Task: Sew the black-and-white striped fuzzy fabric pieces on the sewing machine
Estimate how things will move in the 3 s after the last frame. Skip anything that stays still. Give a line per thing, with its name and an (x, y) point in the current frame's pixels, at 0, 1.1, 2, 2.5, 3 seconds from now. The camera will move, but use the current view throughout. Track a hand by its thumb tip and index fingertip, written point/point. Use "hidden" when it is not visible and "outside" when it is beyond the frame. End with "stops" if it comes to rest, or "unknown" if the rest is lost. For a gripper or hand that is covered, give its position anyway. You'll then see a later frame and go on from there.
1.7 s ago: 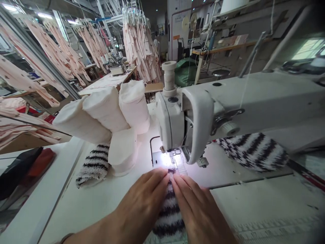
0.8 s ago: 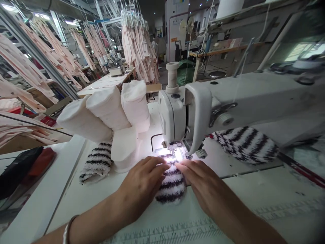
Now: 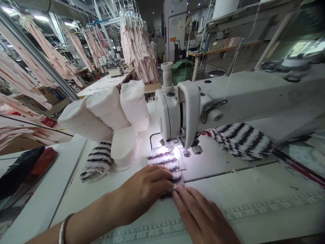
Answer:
black-and-white striped fuzzy fabric piece with white lining: (167, 172) (160, 153) (165, 163) (163, 168) (167, 164)
left hand: (166, 189)/(176, 190) (160, 161)/(167, 158) (162, 160)/(164, 162) (156, 168)/(167, 165) (164, 173)/(175, 166)
right hand: (190, 213)/(174, 193) (189, 163)/(172, 158) (189, 179)/(170, 162) (191, 174)/(170, 162) (193, 171)/(173, 164)

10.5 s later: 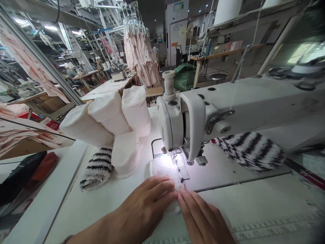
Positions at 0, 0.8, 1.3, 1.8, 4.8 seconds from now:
black-and-white striped fuzzy fabric piece with white lining: (168, 178) (161, 165) (161, 159) (159, 156) outside
left hand: (166, 201)/(181, 195) (163, 183)/(176, 180) (164, 175)/(174, 172) (165, 173)/(174, 171) outside/(163, 225)
right hand: (193, 214)/(178, 196) (188, 199)/(172, 182) (189, 190)/(173, 174) (193, 189)/(174, 169) outside/(186, 230)

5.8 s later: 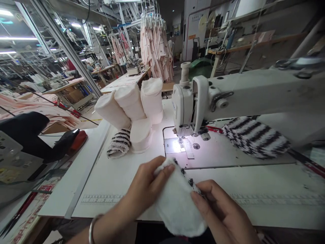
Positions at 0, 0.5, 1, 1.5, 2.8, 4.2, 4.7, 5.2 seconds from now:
black-and-white striped fuzzy fabric piece with white lining: (179, 198) (175, 175) (173, 169) (176, 167) (176, 156) (176, 151) (175, 146) (174, 146)
left hand: (174, 165)/(171, 175) (167, 164)/(177, 151) (171, 174)/(175, 154) (171, 172)/(182, 153) (173, 163)/(183, 151) (172, 159)/(186, 149) (174, 153)/(186, 146) (174, 156)/(185, 152)
right hand: (193, 190)/(193, 195) (178, 195)/(181, 167) (164, 195)/(172, 163) (173, 185)/(178, 162) (182, 178)/(181, 162) (181, 168)/(180, 159) (182, 162)/(179, 153) (184, 166)/(183, 154)

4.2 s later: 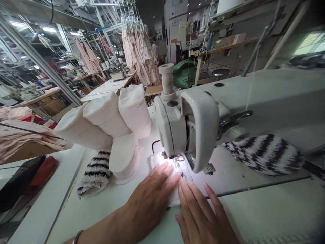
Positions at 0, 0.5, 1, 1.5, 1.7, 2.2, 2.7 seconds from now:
black-and-white striped fuzzy fabric piece with white lining: (170, 180) (167, 173) (167, 173) (164, 166) (163, 164) (163, 160) (157, 157)
left hand: (166, 193)/(183, 177) (167, 185)/(181, 174) (168, 190)/(182, 182) (168, 181)/(177, 175) (169, 186)/(177, 181) (168, 178)/(175, 172) (164, 174)/(173, 170)
right hand: (178, 208)/(176, 190) (179, 198)/(174, 181) (183, 204)/(179, 183) (185, 194)/(179, 177) (185, 196)/(179, 177) (183, 189)/(179, 172) (184, 192)/(178, 175)

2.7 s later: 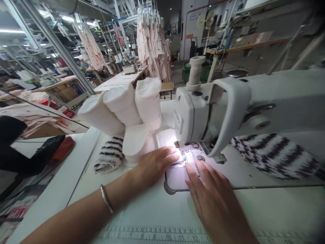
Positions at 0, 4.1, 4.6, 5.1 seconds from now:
black-and-white striped fuzzy fabric piece with white lining: (168, 146) outside outside outside
left hand: (173, 162)/(181, 160) outside (156, 226)/(167, 226) (155, 221)/(172, 217)
right hand: (190, 180)/(186, 165) (188, 194)/(191, 193) (161, 182)/(167, 186) (157, 177)/(163, 182)

